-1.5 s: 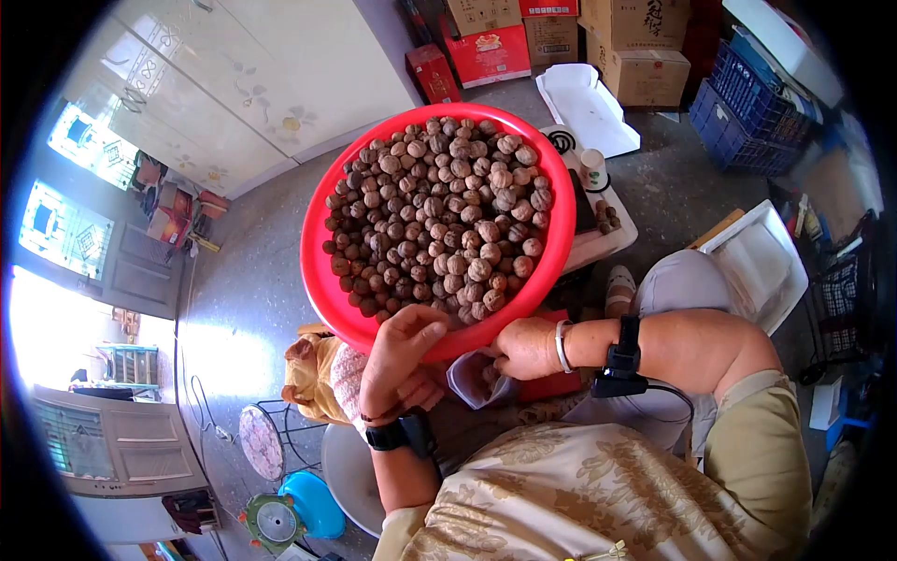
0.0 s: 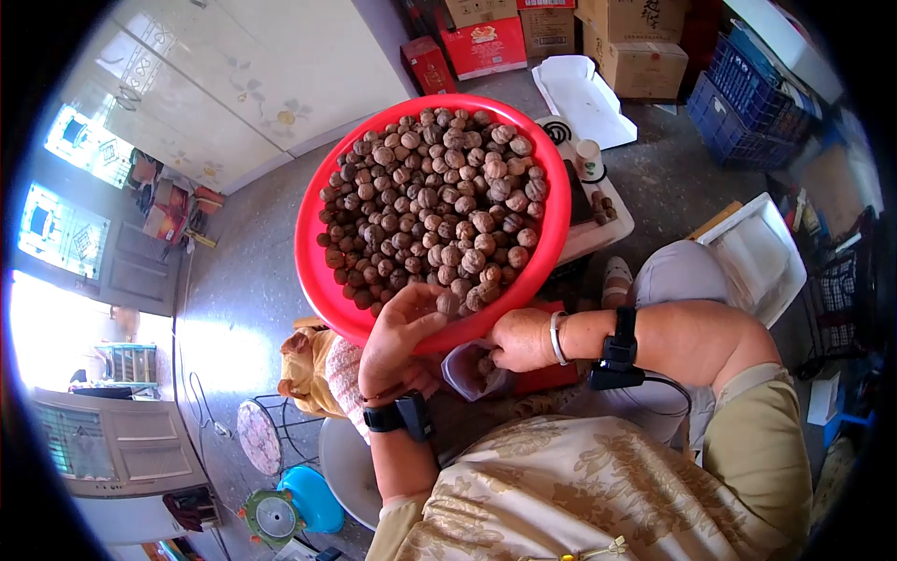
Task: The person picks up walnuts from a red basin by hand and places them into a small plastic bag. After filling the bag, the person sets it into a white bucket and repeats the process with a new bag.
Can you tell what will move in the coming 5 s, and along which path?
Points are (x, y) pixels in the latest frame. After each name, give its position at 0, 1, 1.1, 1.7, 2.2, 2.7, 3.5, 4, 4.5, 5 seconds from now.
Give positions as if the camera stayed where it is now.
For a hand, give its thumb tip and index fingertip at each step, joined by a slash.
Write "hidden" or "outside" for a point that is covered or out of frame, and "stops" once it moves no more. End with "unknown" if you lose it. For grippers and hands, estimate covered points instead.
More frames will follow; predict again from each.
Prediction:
small clear plastic bag: (474, 370) (473, 368) (472, 369) (473, 369) (472, 369) (470, 366) (475, 368) (474, 369) (481, 389) (480, 378)
brown walnut: hidden (484, 289) (477, 288) (446, 332) hidden hidden hidden hidden hidden hidden
brown walnut: hidden hidden hidden hidden hidden (475, 295) (473, 366) hidden hidden hidden
left hand: (444, 313)/(445, 288) (484, 293)/(471, 283) (474, 294)/(468, 283) (443, 344)/(444, 321) (450, 316)/(446, 305) (479, 294)/(464, 280) (453, 365)/(451, 349) (448, 360)/(438, 336) (464, 399)/(459, 362) (457, 367)/(461, 372)
right hand: (494, 352)/(491, 347) (493, 355)/(498, 347) (496, 356)/(498, 348) (493, 362)/(491, 350) (494, 357)/(497, 348) (494, 355)/(501, 348) (495, 356)/(501, 347) (495, 358)/(503, 351) (473, 376)/(477, 368) (486, 400)/(487, 359)

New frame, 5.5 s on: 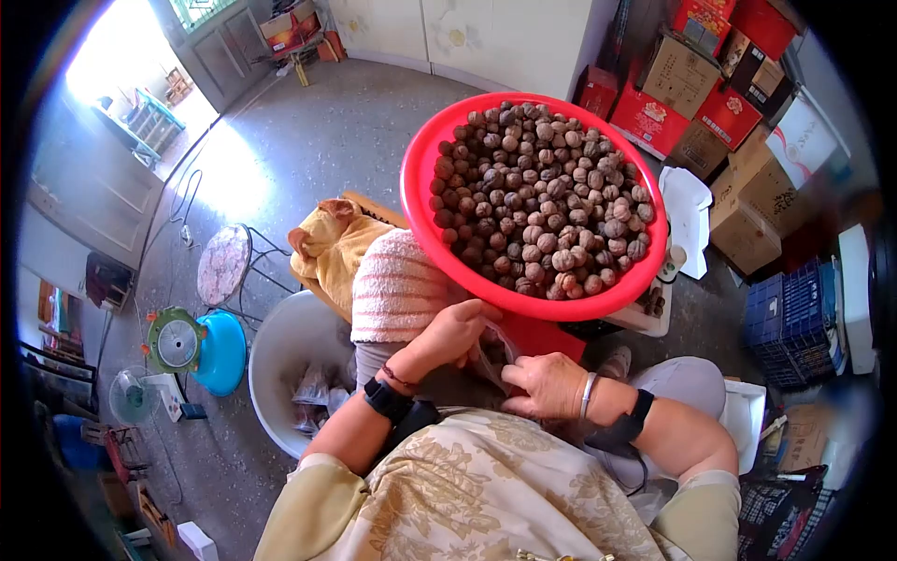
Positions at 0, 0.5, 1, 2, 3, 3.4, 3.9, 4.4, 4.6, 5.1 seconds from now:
small clear plastic bag: (495, 356) (495, 349) (503, 353) (326, 270) (302, 349) (319, 357) (319, 357) hidden hidden hidden
left hand: (484, 316)/(495, 319) (480, 343)/(471, 310) (491, 337)/(488, 333) (288, 262)/(288, 262) (292, 347)/(293, 351) (328, 388)/(327, 387) (332, 385)/(329, 381) (340, 371)/(339, 366) (328, 324)/(326, 314) (383, 240)/(383, 224)
right hand: (510, 393)/(517, 381) (531, 351)/(522, 344) (528, 346)/(533, 346) (528, 307)/(541, 301) (515, 291)/(525, 290) (516, 290)/(527, 289) (516, 291)/(529, 291) (524, 298)/(542, 298) (524, 301)/(542, 295) (767, 342)/(769, 348)

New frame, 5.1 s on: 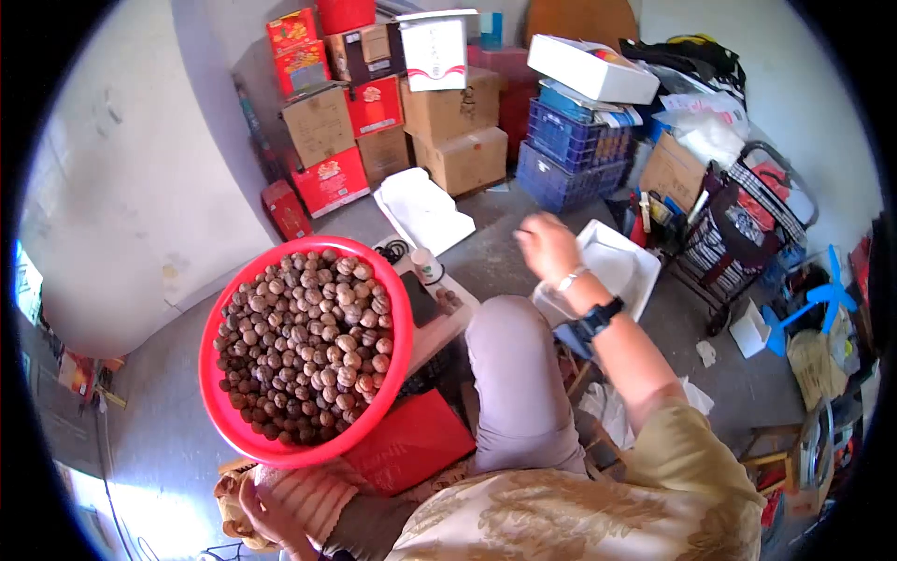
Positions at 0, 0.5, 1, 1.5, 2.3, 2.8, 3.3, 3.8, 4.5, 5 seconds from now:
small clear plastic bag: hidden hidden hidden (566, 234) (415, 350) (415, 415) (379, 463) (378, 454) (380, 449) (389, 452)
left hand: (255, 486)/(245, 477) (275, 478)/(266, 468) (278, 480)/(270, 471) (278, 482)/(270, 472) (278, 479)/(269, 469) (272, 476)/(264, 465) (372, 458)/(344, 425) (348, 455)/(342, 434) (304, 428)/(299, 420) (313, 427)/(298, 421)
right hand: (521, 231)/(529, 230) (595, 290)/(596, 292) (602, 277)/(603, 279) (581, 233)/(582, 232) (422, 340)/(414, 332) (422, 421)/(426, 416) (380, 458)/(380, 458) (396, 424)/(402, 420) (381, 429)/(396, 426) (389, 437)/(407, 432)

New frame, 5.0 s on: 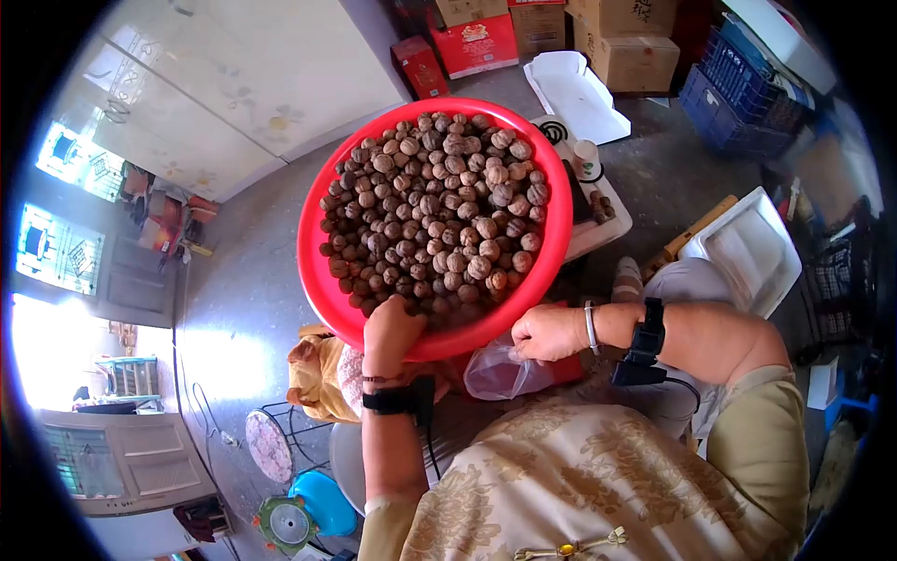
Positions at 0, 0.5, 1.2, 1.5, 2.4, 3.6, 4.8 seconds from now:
brown walnut: (412, 307) (458, 360) hidden hidden hidden hidden hidden
left hand: (422, 316)/(405, 304) (462, 359)/(460, 340) (474, 376)/(466, 373) (474, 371)/(466, 373) (404, 292)/(395, 277) (234, 454)/(170, 388) (290, 486)/(221, 443)
right hand: (510, 356)/(531, 355) (513, 352)/(512, 348) (510, 362)/(524, 359) (517, 367)/(525, 360) (504, 362)/(519, 358) stops

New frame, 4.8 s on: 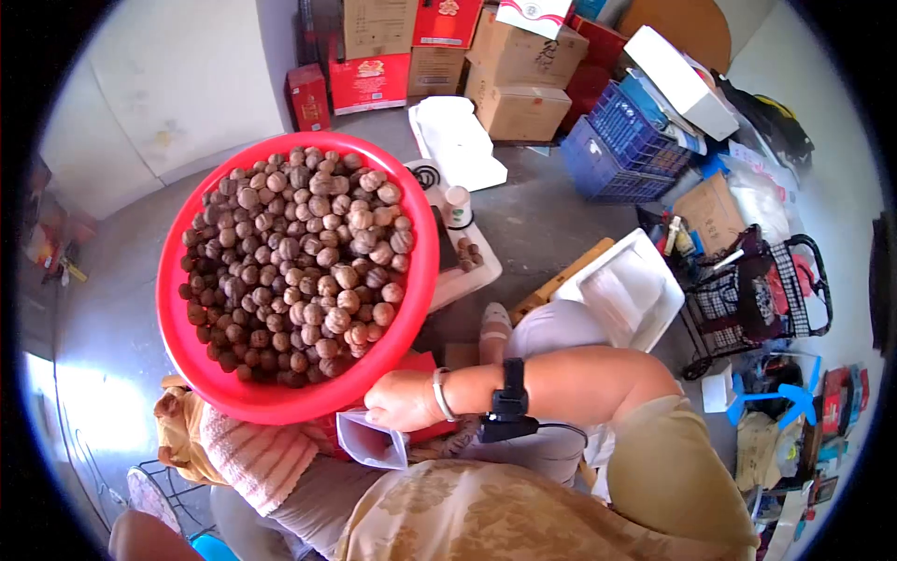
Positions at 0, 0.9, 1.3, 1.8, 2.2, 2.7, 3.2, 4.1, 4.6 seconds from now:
brown walnut: hidden hidden hidden hidden hidden (256, 338) (350, 433) hidden hidden

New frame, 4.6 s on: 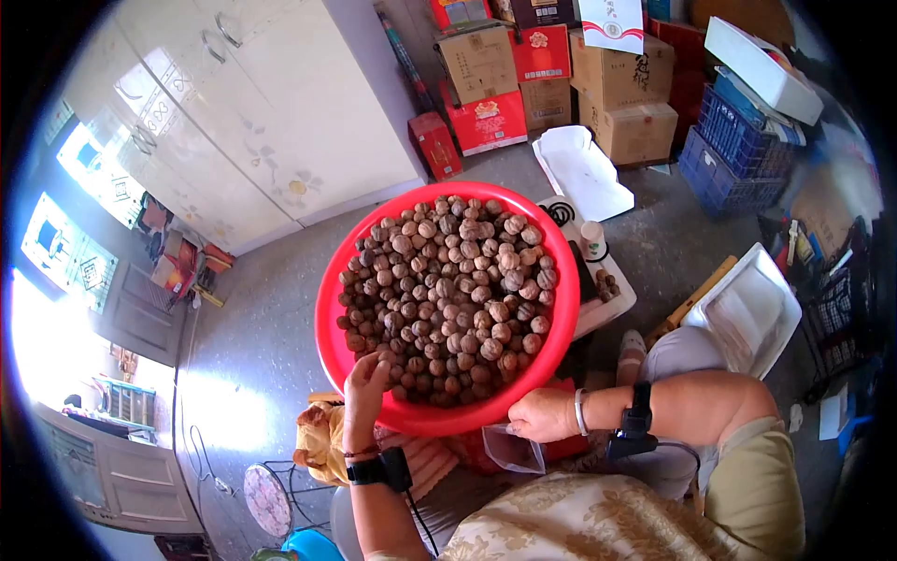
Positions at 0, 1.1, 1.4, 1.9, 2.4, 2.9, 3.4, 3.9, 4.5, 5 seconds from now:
brown walnut: hidden hidden hidden (394, 372) (411, 391) hidden hidden hidden hidden hidden
brown walnut: hidden hidden hidden hidden hidden hidden hidden hidden (400, 353) (418, 373)
left hand: (386, 358)/(385, 352) (428, 403)/(421, 392) (392, 383)/(386, 368) (398, 381)/(385, 360) (410, 392)/(408, 380) (483, 451)/(478, 424) (402, 386)/(394, 374) (410, 374)/(402, 369) (398, 358)/(400, 347) (400, 373)/(413, 363)

